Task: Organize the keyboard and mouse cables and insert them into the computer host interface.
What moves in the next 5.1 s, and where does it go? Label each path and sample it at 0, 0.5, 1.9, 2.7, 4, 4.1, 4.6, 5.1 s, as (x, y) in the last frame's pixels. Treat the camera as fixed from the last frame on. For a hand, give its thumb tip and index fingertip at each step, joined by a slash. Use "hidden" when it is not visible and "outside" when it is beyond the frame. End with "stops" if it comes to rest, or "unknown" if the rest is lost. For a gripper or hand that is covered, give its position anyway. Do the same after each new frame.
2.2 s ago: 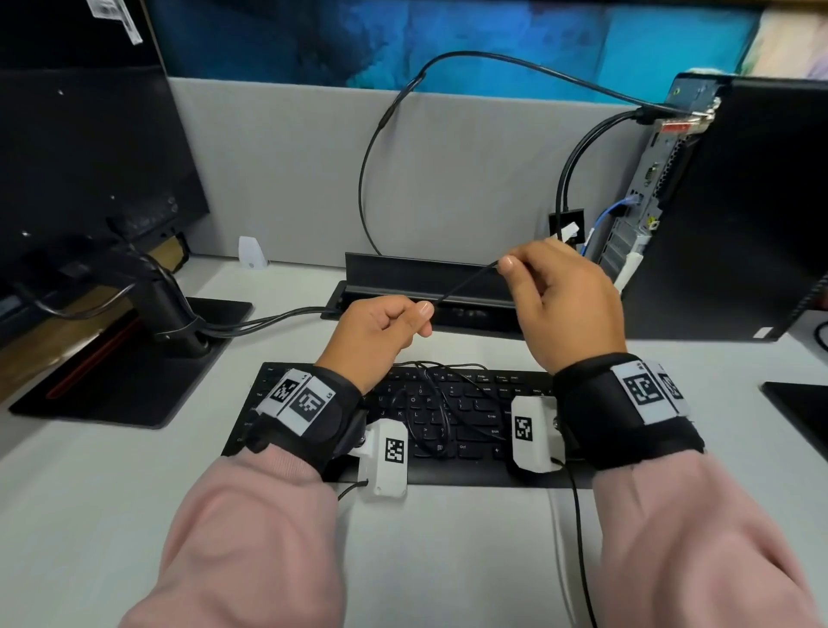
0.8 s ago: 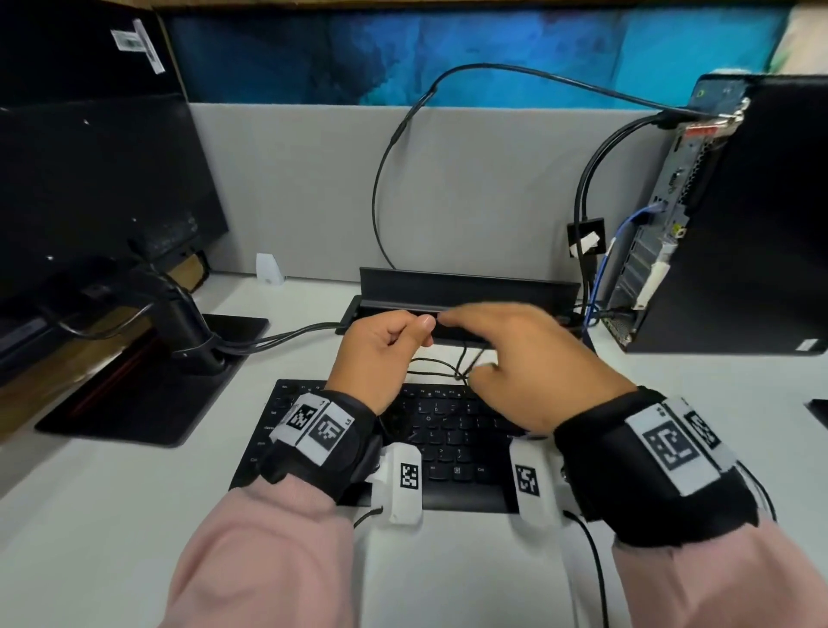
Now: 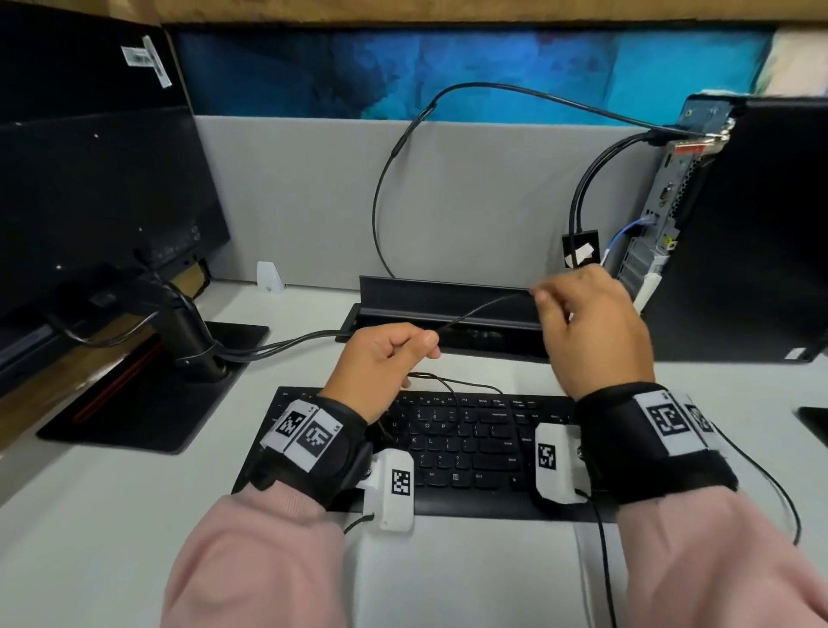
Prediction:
black keyboard USB cable: (466, 317) (470, 303) (445, 325) (440, 338) (457, 325) (454, 323) (460, 323) (465, 321)
left hand: (428, 330)/(438, 354) (433, 334)/(439, 354) (434, 327)/(446, 347) (436, 332)/(450, 343) (446, 344)/(455, 342) (443, 343)/(448, 318) (417, 329)/(442, 321) (443, 328)/(451, 326)
right hand: (552, 289)/(538, 288) (543, 265)/(536, 287) (453, 323)/(450, 329) (443, 331)/(430, 324) (481, 298)/(482, 318) (487, 299)/(488, 318) (490, 311)/(501, 327) (479, 313)/(493, 328)

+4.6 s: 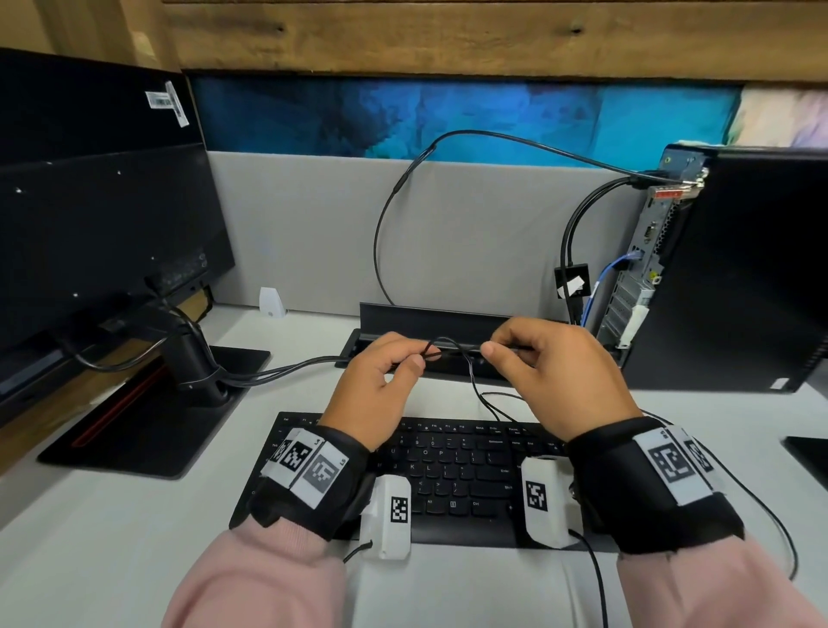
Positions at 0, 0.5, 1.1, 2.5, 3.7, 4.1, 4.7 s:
black keyboard USB cable: (458, 352) (463, 351) (459, 350) (476, 351) (454, 370) (450, 381) (496, 366)
left hand: (417, 357)/(441, 350) (442, 358)/(450, 356) (411, 366)/(427, 362) (442, 366)/(435, 375) (394, 331)/(410, 345) (434, 353)/(446, 363) (438, 356)/(435, 392)
right hand: (487, 342)/(497, 357) (476, 344)/(490, 359) (529, 304)/(534, 321) (551, 327)/(546, 333) (481, 391)/(469, 387) (485, 376)/(452, 339) (511, 320)/(504, 332)

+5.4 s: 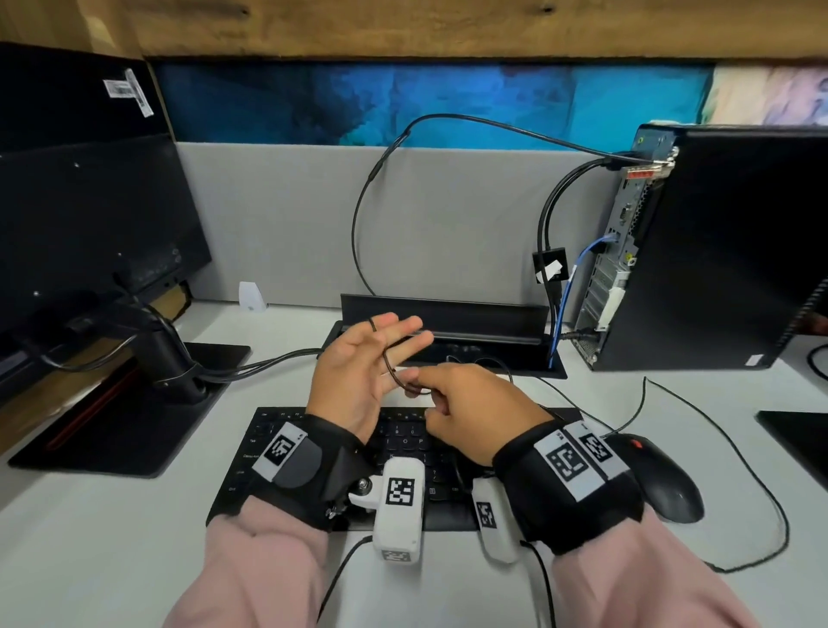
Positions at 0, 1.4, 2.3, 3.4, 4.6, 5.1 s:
black keyboard USB cable: (399, 375) (386, 381) (396, 374) (418, 367) (422, 370) (428, 374)
left hand: (386, 331)/(397, 318) (367, 317)/(381, 328) (390, 329)/(411, 333) (394, 331)/(407, 351) (419, 348)/(435, 358) (410, 331)/(413, 362)
right hand: (429, 404)/(400, 392) (407, 396)/(427, 414) (421, 377)/(420, 390) (436, 377)/(423, 342) (441, 384)/(432, 387) (436, 345)/(427, 348)

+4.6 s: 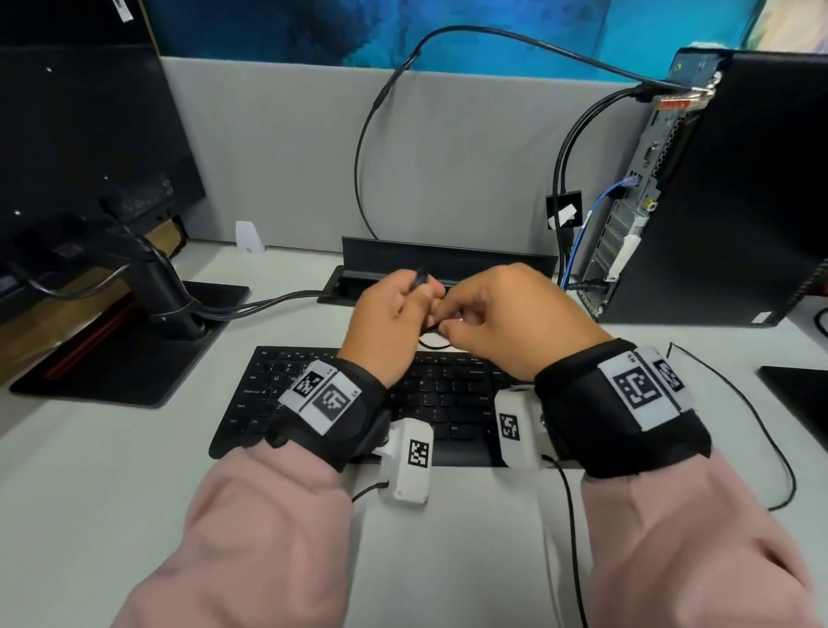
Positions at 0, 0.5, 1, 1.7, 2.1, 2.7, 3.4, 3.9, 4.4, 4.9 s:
black keyboard USB cable: (427, 308) (432, 312) (420, 316) (401, 294) (442, 315) (406, 308) (442, 320) (388, 304) (409, 310) (430, 310)
left hand: (424, 286)/(440, 297) (415, 266)/(418, 297) (422, 283)/(436, 296) (402, 273)/(420, 267) (436, 283)/(455, 335) (390, 267)/(414, 263) (435, 280)/(423, 322) (353, 266)/(352, 300) (387, 272)/(368, 316) (408, 264)/(418, 310)
right hand: (446, 323)/(437, 325) (442, 283)/(432, 287) (421, 309)/(427, 312) (420, 329)/(428, 346) (479, 267)/(462, 260) (442, 318)/(429, 323) (462, 276)/(463, 284) (519, 310)/(534, 339) (476, 285)/(459, 285) (427, 318)/(432, 301)

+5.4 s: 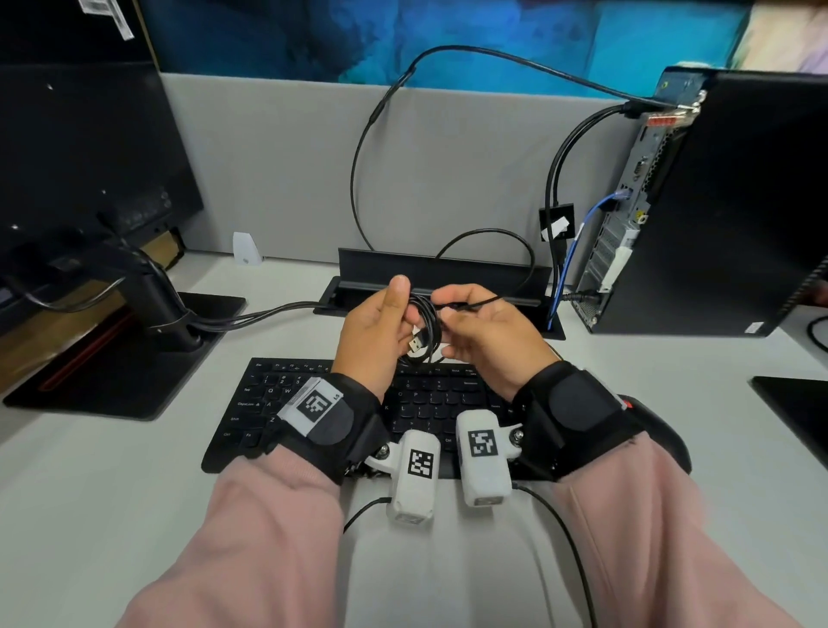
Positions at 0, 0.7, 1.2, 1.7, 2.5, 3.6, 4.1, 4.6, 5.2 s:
black keyboard USB cable: (428, 321) (378, 320) (413, 333) (546, 276) (584, 255) (604, 206) stops
left hand: (401, 276)/(415, 317) (348, 278)/(365, 308) (394, 281)/(409, 302) (571, 218)/(574, 227) (601, 207)/(605, 210) (605, 202)/(591, 206) (595, 205)/(596, 201) (598, 210)/(598, 203) (597, 202)/(592, 211)
right hand: (442, 307)/(433, 300) (548, 266)/(536, 269) (604, 255)/(602, 253) (595, 231)/(595, 220) (680, 79)/(697, 56) (674, 82)/(693, 64) (676, 84)/(697, 61) stops

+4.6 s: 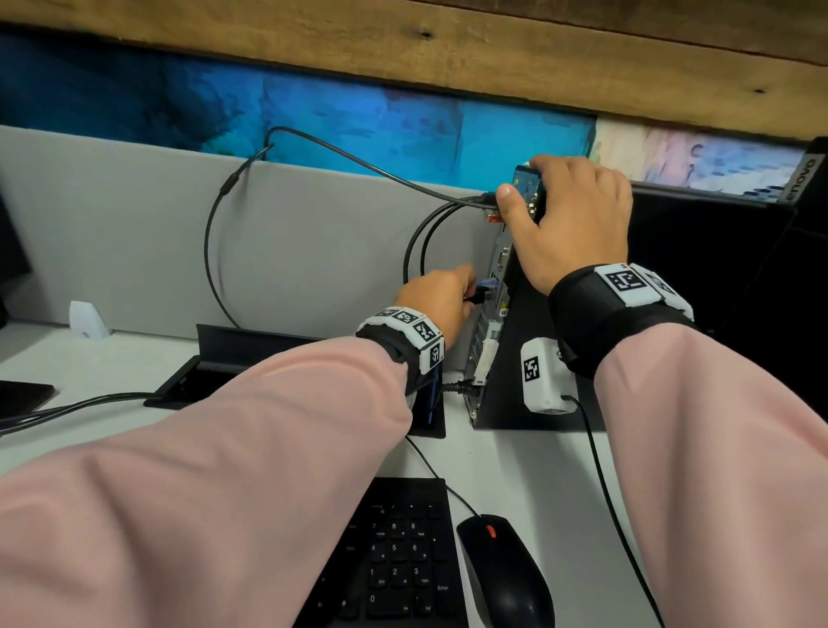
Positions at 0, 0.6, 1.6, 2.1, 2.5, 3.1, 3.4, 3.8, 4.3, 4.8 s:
black keyboard USB cable: (475, 298) (475, 296) (464, 332) (444, 339) (394, 354) (368, 381) (356, 393) (360, 400) (360, 416) (357, 415)
left hand: (468, 298)/(469, 290) (467, 289)/(464, 297) (461, 287)/(460, 293) (451, 284)/(451, 300) (386, 296)/(392, 314) (344, 383)/(337, 390) (335, 374)/(328, 377) (344, 397)/(329, 399) (330, 424)/(320, 419) (328, 425)/(320, 422)
right hand: (510, 185)/(536, 163) (509, 185)/(537, 161) (509, 184)/(535, 162) (517, 194)/(537, 163) (403, 354)/(400, 340) (404, 383)/(404, 386) (404, 392)/(403, 394) (421, 410)/(410, 413) (420, 433)/(414, 425) (386, 397)/(384, 401)

